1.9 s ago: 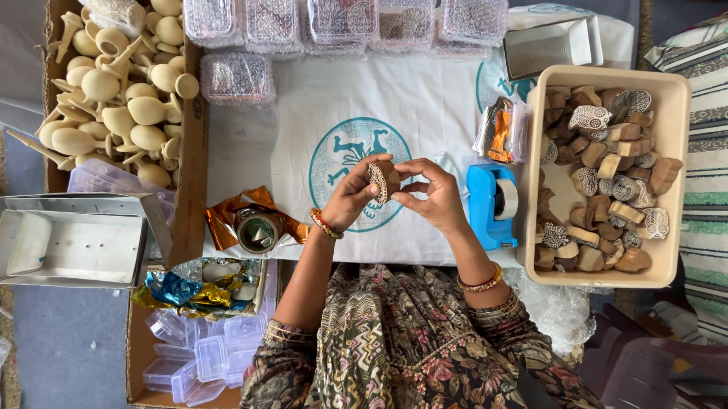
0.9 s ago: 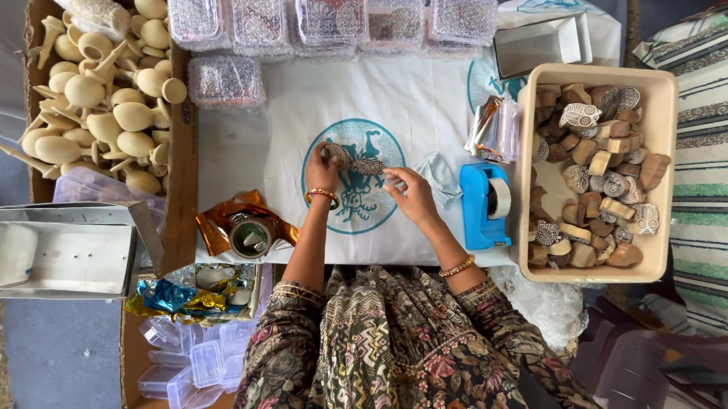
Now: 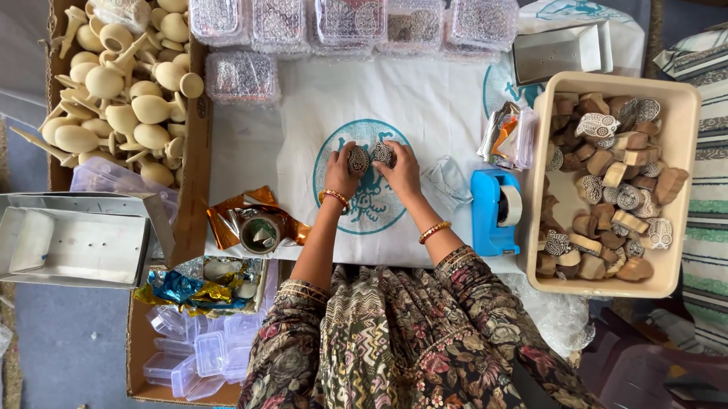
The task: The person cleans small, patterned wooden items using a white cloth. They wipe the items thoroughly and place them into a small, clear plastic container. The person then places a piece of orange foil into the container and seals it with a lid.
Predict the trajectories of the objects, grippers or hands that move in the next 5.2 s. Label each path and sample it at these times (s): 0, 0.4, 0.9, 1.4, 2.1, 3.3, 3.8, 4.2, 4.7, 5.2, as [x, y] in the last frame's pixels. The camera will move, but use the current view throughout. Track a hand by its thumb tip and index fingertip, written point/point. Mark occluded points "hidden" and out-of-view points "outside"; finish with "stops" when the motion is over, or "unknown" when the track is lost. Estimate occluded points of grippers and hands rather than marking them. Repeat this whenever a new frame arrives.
paisley carved wooden block: [357, 160] [356, 159] [357, 159] [357, 159] [357, 159] [357, 159] [356, 149] [391, 142] [434, 134] [433, 138]
oval dark-patterned wooden block: [382, 153] [383, 152] [448, 150] stops
clear plastic hinged container: hidden hidden hidden hidden hidden [200, 332] [282, 203] [356, 124] [373, 132] [385, 139]
left hand: [360, 175]/[354, 143] [357, 173]/[343, 138] [311, 250]/[313, 246] [234, 337]/[242, 343] [245, 319]/[222, 319] [192, 350]/[169, 338] [277, 217]/[251, 203] [339, 131]/[330, 113] [366, 151]/[356, 111] [386, 162]/[359, 128]
right hand: [373, 163]/[385, 141] [379, 163]/[394, 142] [396, 197]/[394, 192] [404, 213]/[402, 205] [387, 239]/[385, 219] [397, 198]/[397, 184] [349, 178]/[342, 149] [378, 184]/[377, 164] [421, 151]/[424, 128] [390, 156]/[411, 126]

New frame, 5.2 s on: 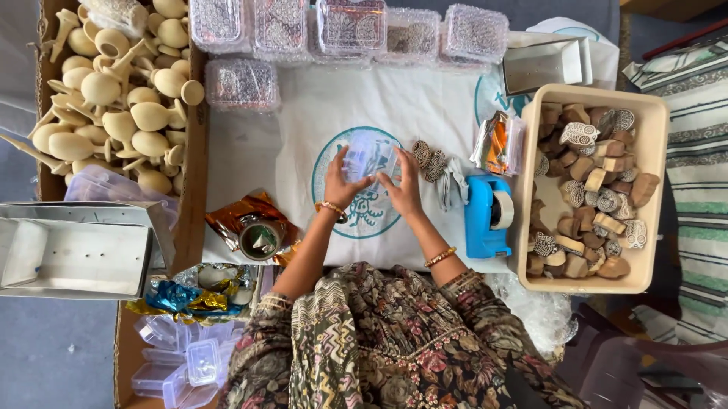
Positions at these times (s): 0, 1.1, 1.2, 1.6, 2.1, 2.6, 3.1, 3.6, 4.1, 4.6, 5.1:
clear plastic hinged container: [371, 158] [366, 200] [366, 201] [372, 188] [366, 178] [362, 168] stops
small white cloth: [452, 184] [450, 176] [446, 178] [443, 192] [402, 189] [356, 176] [360, 176] [359, 184] [385, 183] [353, 191] [378, 190]
left hand: [372, 180]/[345, 146] [360, 218]/[344, 177] [357, 218]/[345, 180] [356, 224]/[352, 169] [362, 219]/[343, 165] [358, 214]/[340, 165] [357, 214]/[343, 165] [360, 217]/[339, 166] [359, 217]/[340, 165] [352, 212]/[339, 165] [361, 216]/[335, 164]
right hand: [376, 175]/[396, 145] [431, 200]/[444, 170] [433, 200]/[444, 172] [443, 208]/[444, 189] [411, 206]/[400, 190] [349, 195]/[342, 192] [354, 201]/[347, 190] [364, 200]/[353, 193] [367, 205]/[370, 198] [353, 199]/[346, 184] [372, 211]/[365, 204]

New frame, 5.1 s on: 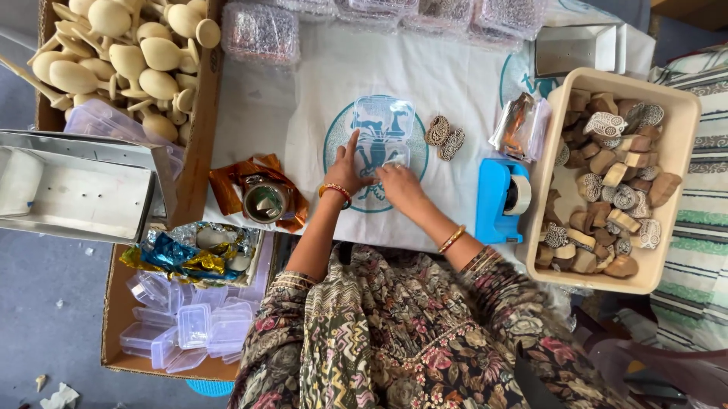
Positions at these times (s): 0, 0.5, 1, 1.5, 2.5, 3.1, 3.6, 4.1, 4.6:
clear plastic hinged container: [382, 136] [381, 137] [381, 141] [380, 140] [370, 146] [366, 131] [366, 126] [343, 125] [371, 128]
small white cloth: [392, 162] [394, 121] [379, 106] [361, 115] [374, 122] [381, 127] [399, 107] [351, 163] [412, 115]
left hand: [375, 185]/[354, 128] [377, 184]/[357, 132] [379, 185]/[357, 136] [381, 184]/[356, 138] [376, 185]/[350, 139] [361, 171]/[363, 171] [373, 168]/[374, 162] [324, 129]/[336, 125] [346, 150]/[360, 159]
right hand: [387, 181]/[381, 173] [403, 145]/[390, 126] [382, 129]/[362, 114] [371, 129]/[354, 116] [386, 139]/[373, 128] [381, 140]/[383, 129] [403, 137]/[400, 116] [361, 182]/[360, 179] [411, 140]/[417, 115]

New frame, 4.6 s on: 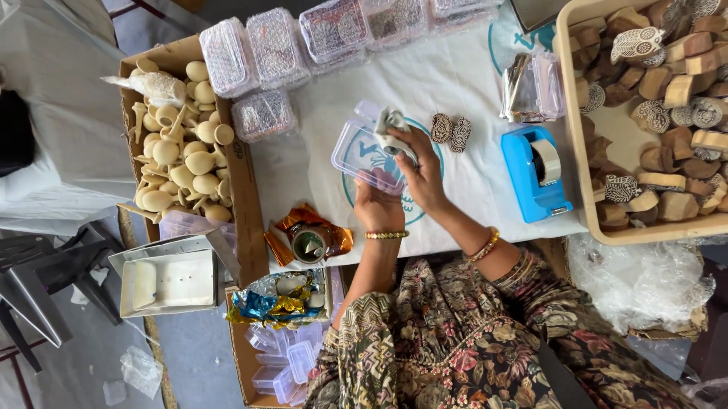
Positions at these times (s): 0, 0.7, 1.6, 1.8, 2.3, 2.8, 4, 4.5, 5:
clear plastic hinged container: [370, 151] [379, 168] [360, 191] [355, 196] [363, 199] [379, 196] [366, 156] [375, 154] [383, 159]
small white cloth: [392, 130] [373, 123] [375, 174] [371, 188] [342, 184] [367, 139] [348, 187] [400, 149] [411, 129]
left hand: [356, 177]/[368, 181] [373, 183]/[385, 191] [339, 196]/[363, 177] [316, 193]/[357, 186] [373, 222]/[378, 199] [384, 217]/[376, 166] [386, 200]/[342, 144] [393, 170]/[360, 138] [385, 198]/[380, 164]
right hand: [400, 151]/[398, 127] [375, 144]/[366, 127] [382, 198]/[370, 179] [383, 204]/[368, 193] [353, 212]/[330, 187] [369, 158]/[368, 137] [365, 206]/[348, 187] [405, 151]/[398, 158] [414, 151]/[414, 149]

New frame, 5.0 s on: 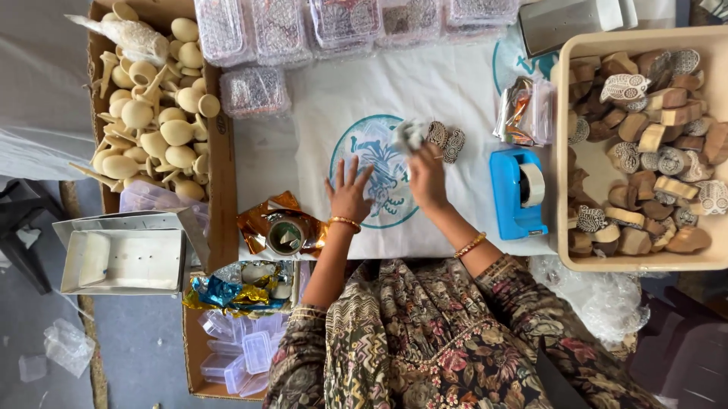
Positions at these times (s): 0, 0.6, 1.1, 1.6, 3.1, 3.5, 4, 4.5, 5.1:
clear plastic hinged container: [374, 162] [372, 167] [376, 166] [375, 168] [380, 158] [385, 154] [385, 147] stops
small white cloth: [409, 136] [367, 144] [365, 141] [378, 141] [457, 173] [456, 178] [459, 190] stops
left hand: [371, 202]/[371, 167] [381, 205]/[374, 168] [381, 203]/[374, 168] [383, 206]/[377, 167] [390, 196]/[362, 167] [395, 198]/[370, 165] [387, 192]/[363, 165] [385, 194]/[359, 167] [380, 202]/[360, 175]
right hand: [410, 160]/[410, 157] [376, 164]/[365, 153] [375, 155]/[361, 150] [385, 156]/[374, 143] [454, 199]/[445, 185] [461, 188]/[461, 172] [452, 167]/[466, 126] [452, 195]/[456, 163] [405, 209]/[395, 182]

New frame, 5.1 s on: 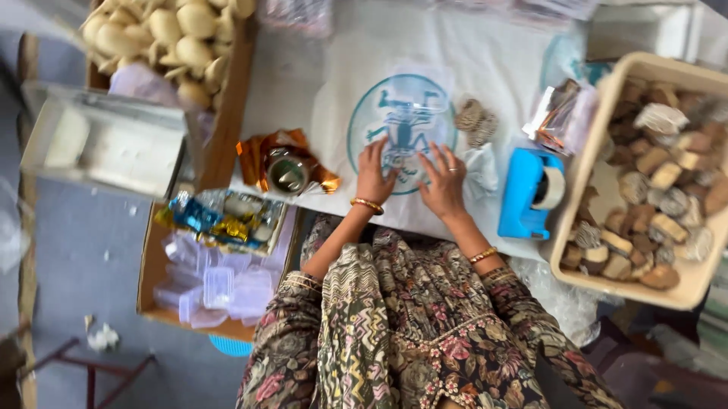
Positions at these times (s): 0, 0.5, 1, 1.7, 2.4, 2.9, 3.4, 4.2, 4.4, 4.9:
orange and silver foil sheet: hidden [307, 180] [314, 179] [361, 178] [401, 172] [401, 173] [401, 179] [414, 190] [407, 181] [421, 157]
brown tape roll: [289, 174] [280, 172] [282, 170] [265, 174] [280, 182] stops
left hand: [395, 170]/[385, 137] [301, 191]/[306, 180] [308, 181]/[302, 164] [304, 169]/[297, 153] [380, 172]/[365, 149] [397, 178]/[389, 147] [392, 172]/[389, 159] [389, 168]/[374, 145] [387, 160]/[374, 152] [397, 152]/[401, 147]
right hand: [417, 184]/[417, 154] [380, 171]/[380, 156] [324, 189]/[325, 168] [369, 195]/[370, 187] [418, 188]/[421, 188] [421, 190]/[431, 173] [421, 183]/[425, 170] [424, 178]/[427, 167] [424, 177]/[426, 166] [437, 157]/[436, 148]

